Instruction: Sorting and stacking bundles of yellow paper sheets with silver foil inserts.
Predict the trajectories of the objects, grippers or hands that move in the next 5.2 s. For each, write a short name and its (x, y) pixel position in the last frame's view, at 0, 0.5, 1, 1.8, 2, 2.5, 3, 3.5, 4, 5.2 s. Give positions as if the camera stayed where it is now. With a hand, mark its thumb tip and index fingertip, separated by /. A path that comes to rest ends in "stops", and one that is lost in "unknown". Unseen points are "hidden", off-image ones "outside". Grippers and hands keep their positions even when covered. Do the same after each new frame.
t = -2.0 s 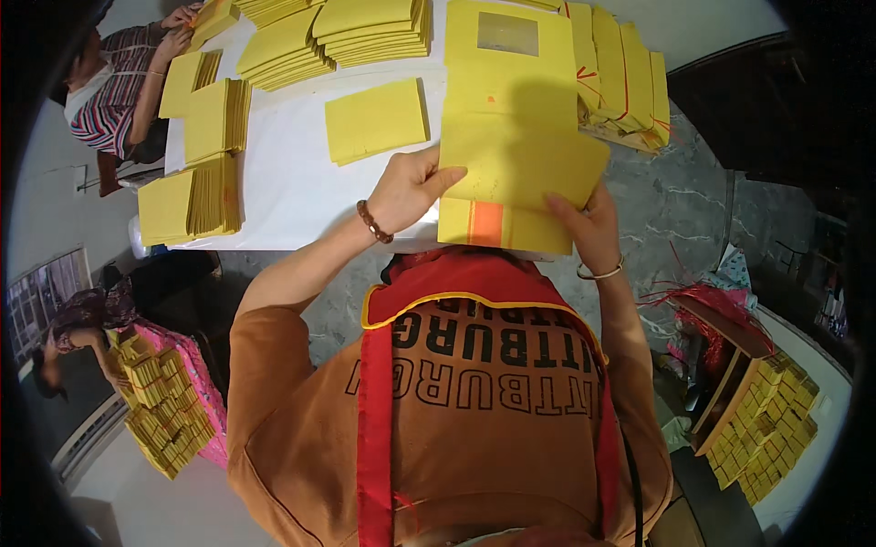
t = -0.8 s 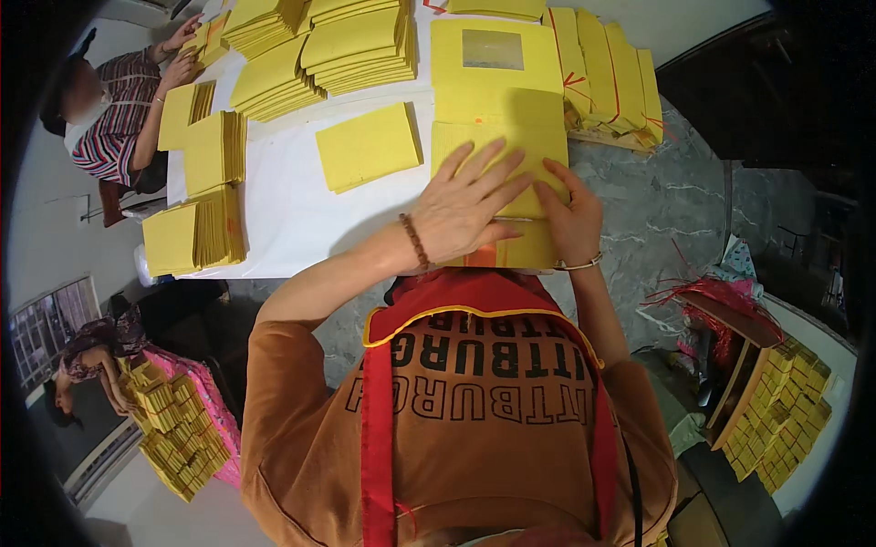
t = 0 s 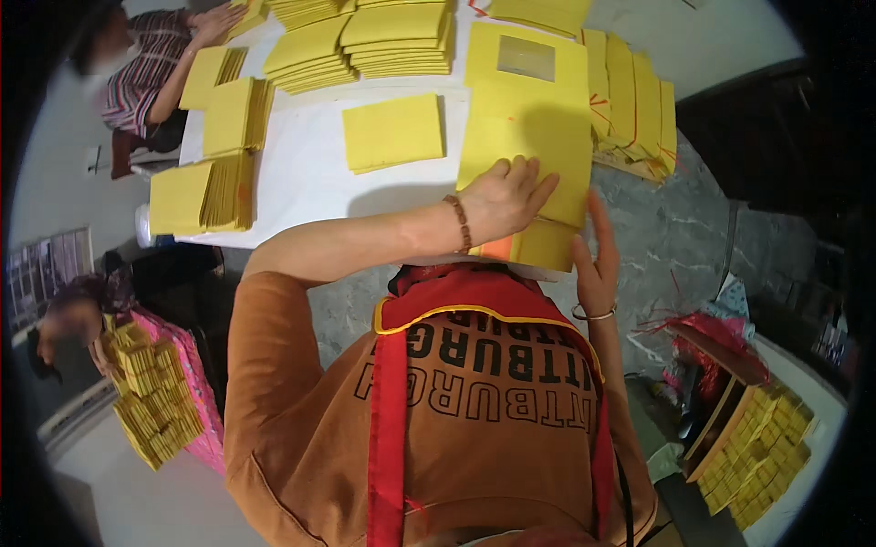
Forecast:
bundle of yellow paper sheets with silver foil: (524, 168) (399, 129) stops
left hand: (520, 205)/(551, 175) (401, 152)/(415, 123) (420, 172)/(414, 129) (490, 231)/(491, 226) (487, 224)/(492, 223) (487, 219)/(490, 215) (503, 201)/(501, 193) (485, 207)/(490, 207) (488, 202)/(490, 201) (473, 204)/(467, 149)
right hand: (570, 242)/(588, 197) (544, 247)/(548, 213) (546, 245)/(549, 214) (581, 232)/(550, 224) (584, 232)/(552, 220) (560, 230)/(559, 205) (568, 212)/(567, 198) (562, 227)/(564, 208) (569, 227)/(568, 199) (569, 217)/(607, 168)

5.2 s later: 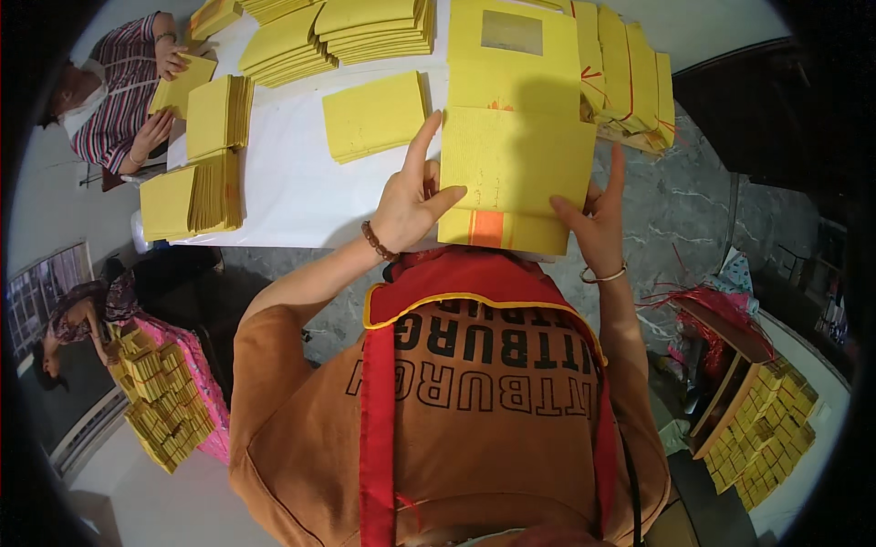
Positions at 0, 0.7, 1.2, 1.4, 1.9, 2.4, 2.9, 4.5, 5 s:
bundle of yellow paper sheets with silver foil: (516, 161) (513, 163) (508, 164) (512, 164) (509, 145) (381, 110) (376, 108) stops
left hand: (457, 188)/(448, 132) (456, 181)/(462, 127) (506, 252)/(532, 194) (507, 236)/(529, 193) (490, 167)/(523, 127) (384, 145)/(397, 109) (384, 132)/(400, 96) (468, 236)/(486, 226) (471, 238)/(493, 227)
right hand: (560, 197)/(600, 144) (557, 189)/(562, 160) (549, 204)/(576, 168) (519, 241)/(539, 193) (614, 218)/(625, 177) (560, 218)/(557, 192) (529, 218)/(524, 198) (562, 192)/(537, 194) (587, 184)/(538, 193)

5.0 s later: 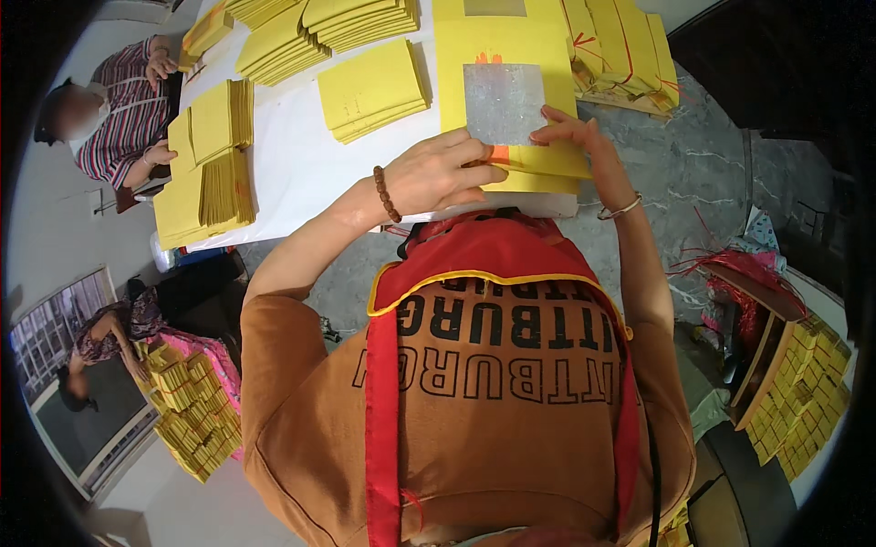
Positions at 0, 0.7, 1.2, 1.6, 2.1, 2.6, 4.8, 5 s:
bundle of yellow paper sheets with silver foil: (505, 107) (508, 102) (513, 145) (513, 100) (509, 103) (506, 101) (364, 82) (364, 82)
left hand: (480, 190)/(500, 175) (468, 159)/(470, 142) (449, 168)/(475, 157) (459, 124)/(455, 122) (458, 120)/(431, 72) (522, 175)/(538, 117) (439, 143)/(451, 100) (482, 192)/(498, 154)
right hand: (587, 118)/(542, 138) (563, 157)/(552, 137) (564, 177)/(558, 157) (559, 124)/(560, 103) (555, 121)/(561, 95) (554, 120)/(561, 95) (539, 155)/(536, 137) (540, 154)/(537, 139)

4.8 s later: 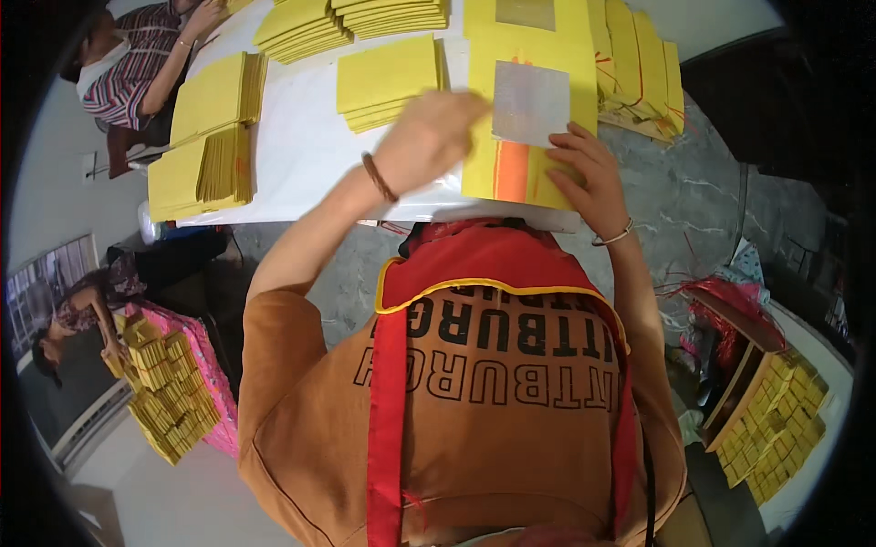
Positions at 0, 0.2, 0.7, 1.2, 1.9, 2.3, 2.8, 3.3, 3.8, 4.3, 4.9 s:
bundle of yellow paper sheets with silver foil: (530, 105) (530, 105) (529, 108) (531, 108) (532, 108) (532, 108) (532, 107) (535, 112) (545, 151) (533, 136) (532, 136)
left hand: (459, 147)/(478, 105) (497, 201)/(519, 166) (504, 168)/(503, 163) (493, 161)/(492, 158) (501, 194)/(533, 181) (487, 207)/(529, 176) (491, 169)/(497, 156) (472, 146)/(490, 124) (477, 166)/(476, 158) (477, 148)/(470, 109) (523, 218)/(553, 164)
right hand: (555, 171)/(555, 154) (557, 171)/(555, 156) (587, 151)/(560, 152) (568, 189)/(560, 157) (570, 179)/(561, 153) (569, 169)/(561, 149) (576, 176)/(569, 153) (585, 179)/(582, 165) (573, 188)/(572, 174) (569, 165)/(579, 135) (570, 163)/(578, 137)

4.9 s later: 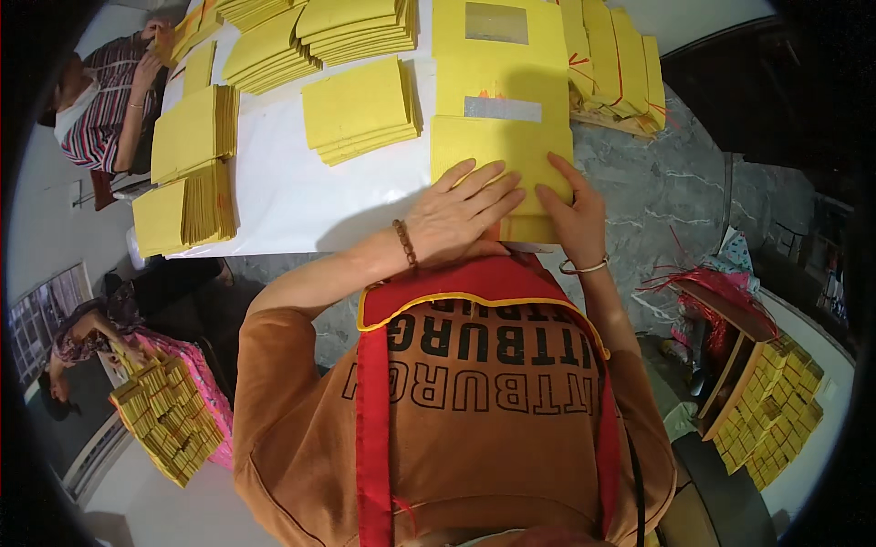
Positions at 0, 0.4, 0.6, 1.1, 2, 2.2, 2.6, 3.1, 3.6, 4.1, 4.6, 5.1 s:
bundle of yellow paper sheets with silver foil: (501, 165) (501, 167) (501, 165) (408, 107) (360, 103) stops
bundle of yellow paper sheets with silver foil: hidden hidden hidden (498, 144) (498, 144) (498, 144) (505, 150) (504, 148) (503, 149) (501, 145) (499, 181) (502, 146)
left hand: (496, 247)/(523, 194) (491, 246)/(516, 195) (493, 220)/(511, 178) (394, 124)/(423, 85) (363, 137)/(371, 97) (434, 178)/(454, 145) (477, 226)/(483, 207) (472, 203)/(473, 201) (471, 200)/(472, 202) (472, 204)/(475, 201) (430, 204)/(461, 185) (454, 162)/(452, 170)
right hand: (541, 188)/(549, 158) (509, 243)/(524, 197) (510, 246)/(521, 198) (593, 201)/(579, 174) (542, 199)/(539, 183) (541, 193)/(539, 182) (552, 186)/(541, 181) (575, 175)/(543, 181) (578, 204)/(544, 177) (543, 206)/(542, 178) (550, 214)/(547, 198) (547, 172)/(560, 132)

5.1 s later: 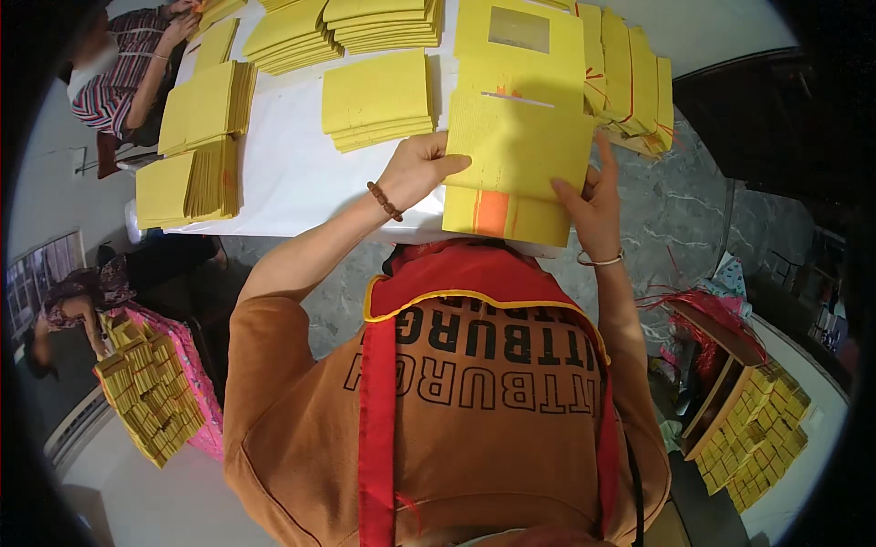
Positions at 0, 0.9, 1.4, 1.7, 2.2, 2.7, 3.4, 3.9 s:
bundle of yellow paper sheets with silver foil: (520, 146) (516, 143) (516, 142) (515, 127) (421, 68) (373, 87) (377, 94) (376, 93)
left hand: (468, 159)/(465, 167) (499, 225)/(530, 173) (503, 229)/(527, 176) (503, 197)/(529, 159) (405, 103)/(429, 58) (378, 111)/(392, 81) (377, 133)/(388, 92) (477, 230)/(495, 194)
right hand: (560, 177)/(575, 140) (555, 164)/(565, 140) (523, 218)/(539, 175) (540, 211)/(551, 170) (607, 182)/(605, 154) (562, 191)/(560, 172) (556, 189)/(552, 171) (551, 185)/(548, 171)

